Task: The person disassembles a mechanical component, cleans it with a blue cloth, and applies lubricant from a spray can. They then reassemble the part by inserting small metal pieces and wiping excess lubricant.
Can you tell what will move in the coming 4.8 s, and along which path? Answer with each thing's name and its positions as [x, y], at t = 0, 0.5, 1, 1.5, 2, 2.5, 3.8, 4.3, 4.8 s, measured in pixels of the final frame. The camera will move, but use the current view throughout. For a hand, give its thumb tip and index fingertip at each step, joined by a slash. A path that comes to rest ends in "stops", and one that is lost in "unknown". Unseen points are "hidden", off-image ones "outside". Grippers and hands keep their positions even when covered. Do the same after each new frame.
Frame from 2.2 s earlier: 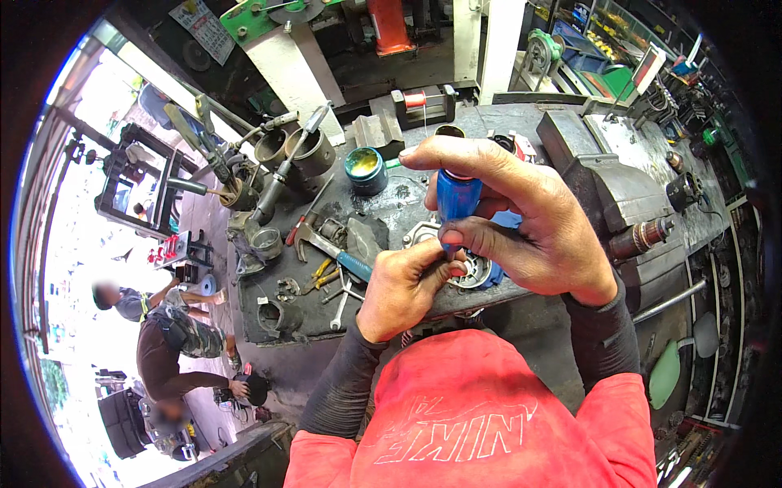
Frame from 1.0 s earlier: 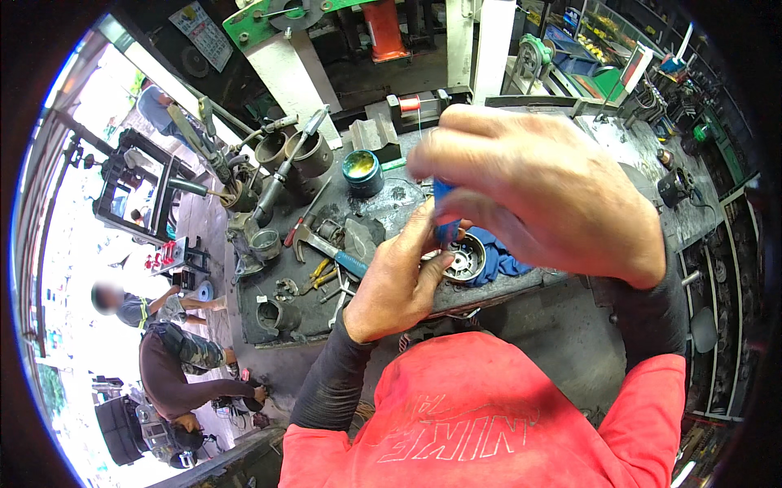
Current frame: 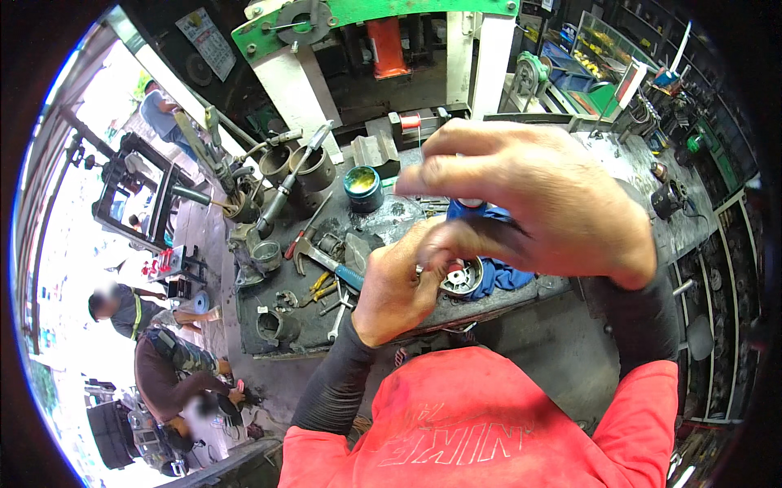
blue-handled screwdriver: [462, 215] [444, 250] [450, 216] [450, 216] [466, 241] [459, 246] hidden [510, 261] [494, 255]
metal starter motor housing: [453, 272] [453, 272] [453, 272] [453, 272] hidden hidden [442, 262] [428, 264] [431, 269]
left hand: [444, 263]/[446, 224] [452, 272]/[450, 238] [449, 271]/[448, 229] [456, 270]/[449, 234] [463, 281]/[465, 239] [462, 282]/[459, 250] [469, 290]/[460, 274] [475, 283]/[463, 272] [471, 279]/[459, 269]
right hand: [448, 244]/[446, 198] [453, 251]/[432, 211] [455, 235]/[451, 191] [444, 254]/[451, 185] [431, 260]/[425, 246] [403, 236]/[409, 235] [468, 208]/[461, 238] [379, 350]/[377, 337] [353, 291]/[359, 275]

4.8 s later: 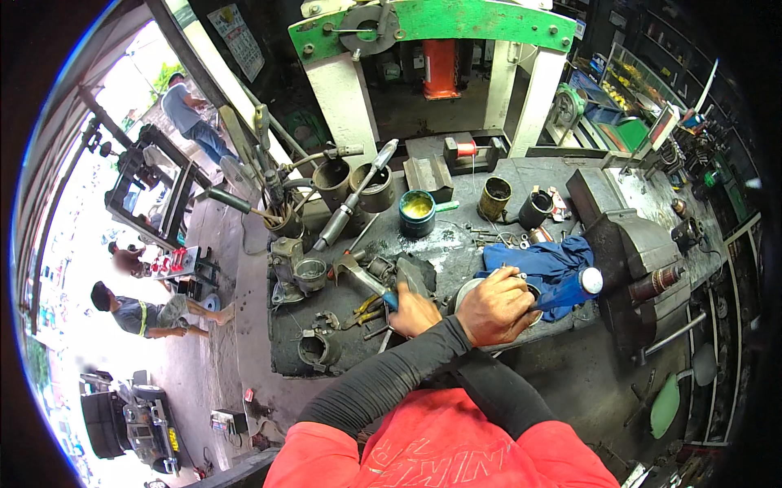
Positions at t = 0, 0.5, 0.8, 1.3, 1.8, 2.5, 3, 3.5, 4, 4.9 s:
blue-handled screwdriver: [560, 294] [556, 293] [556, 291] [556, 292] [553, 298] [544, 308] [548, 303] hidden hidden hidden
claw hammer with blue grip: [374, 285] [511, 398] [638, 408] [682, 276] [583, 254] [468, 246] stops
blue cloth: [544, 266] [544, 266] [544, 266] [544, 266] [544, 266] [530, 277] [593, 234] [527, 255] [516, 267] [520, 274]
left hand: [536, 316]/[528, 306] [530, 313]/[523, 305] [530, 311]/[522, 306] [530, 311]/[521, 306] [526, 315]/[521, 307] [523, 323]/[520, 309] [522, 321]/[523, 306] [540, 302]/[537, 283] [523, 309]/[515, 289] [541, 304]/[533, 267]
right hand: [398, 316]/[405, 299] [528, 443]/[528, 430] [598, 445]/[601, 428] [678, 329]/[691, 278] [526, 246]/[529, 229] [572, 262]/[575, 252] [678, 238]/[659, 238] [596, 319]/[578, 335] [582, 308]/[585, 315] [588, 345]/[603, 326]

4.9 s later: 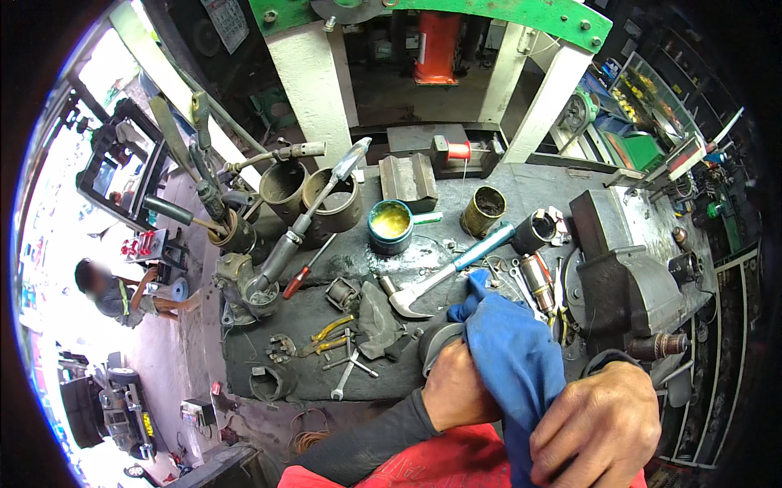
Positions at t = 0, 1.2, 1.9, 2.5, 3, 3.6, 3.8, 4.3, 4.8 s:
blue-handled screwdriver: hidden hidden hidden [359, 337] [304, 361] stops
claw hammer with blue grip: [447, 271] [447, 271] [447, 271] [447, 271] [447, 271] [447, 271] [447, 271] [450, 264] [455, 307]
blue cloth: [513, 360] [514, 359] [629, 361] [564, 343] [564, 328] stops
metal starter motor housing: hidden hidden [482, 362] [481, 365] [481, 365] [479, 355] [431, 340] [335, 412] [343, 396]
left hand: [530, 383]/[529, 336] [530, 387]/[525, 333] [506, 391]/[511, 374] [355, 374]/[351, 377] [414, 384]/[394, 331] [466, 382]/[461, 332] [422, 379]/[418, 334] [320, 433]/[330, 391] [324, 421]/[335, 382]
right hand: outside/[597, 483] outside/[580, 479] unknown

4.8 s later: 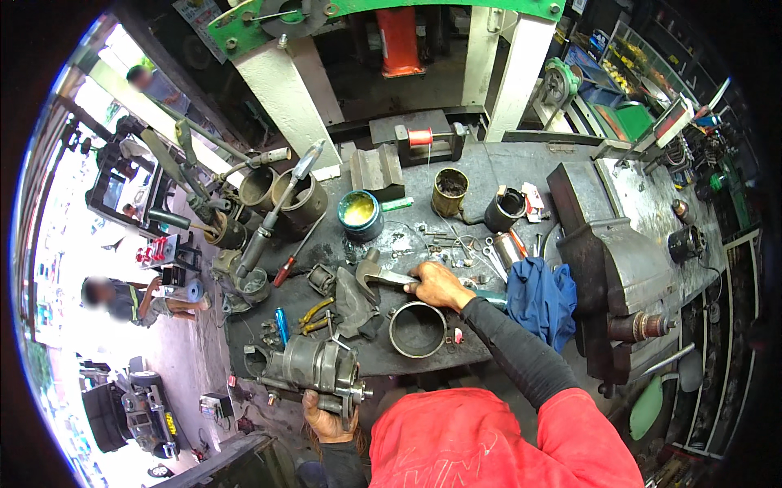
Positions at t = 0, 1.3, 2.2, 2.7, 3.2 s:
claw hammer with blue grip: [430, 288] [449, 307] stops
metal starter motor housing: [313, 368] [343, 318] [379, 311] [380, 317] [378, 319]
small metal pinion gear: hidden [468, 256] [433, 306] [404, 344] [413, 346]
left hand: [302, 393]/[316, 359] [302, 329]/[350, 297] [324, 312]/[377, 295] [333, 316]/[378, 295] [332, 317]/[378, 297]
right hand: [407, 289]/[412, 280] [463, 268]/[463, 247] [400, 377]/[396, 369] [406, 375]/[402, 360] [402, 381]/[403, 366]

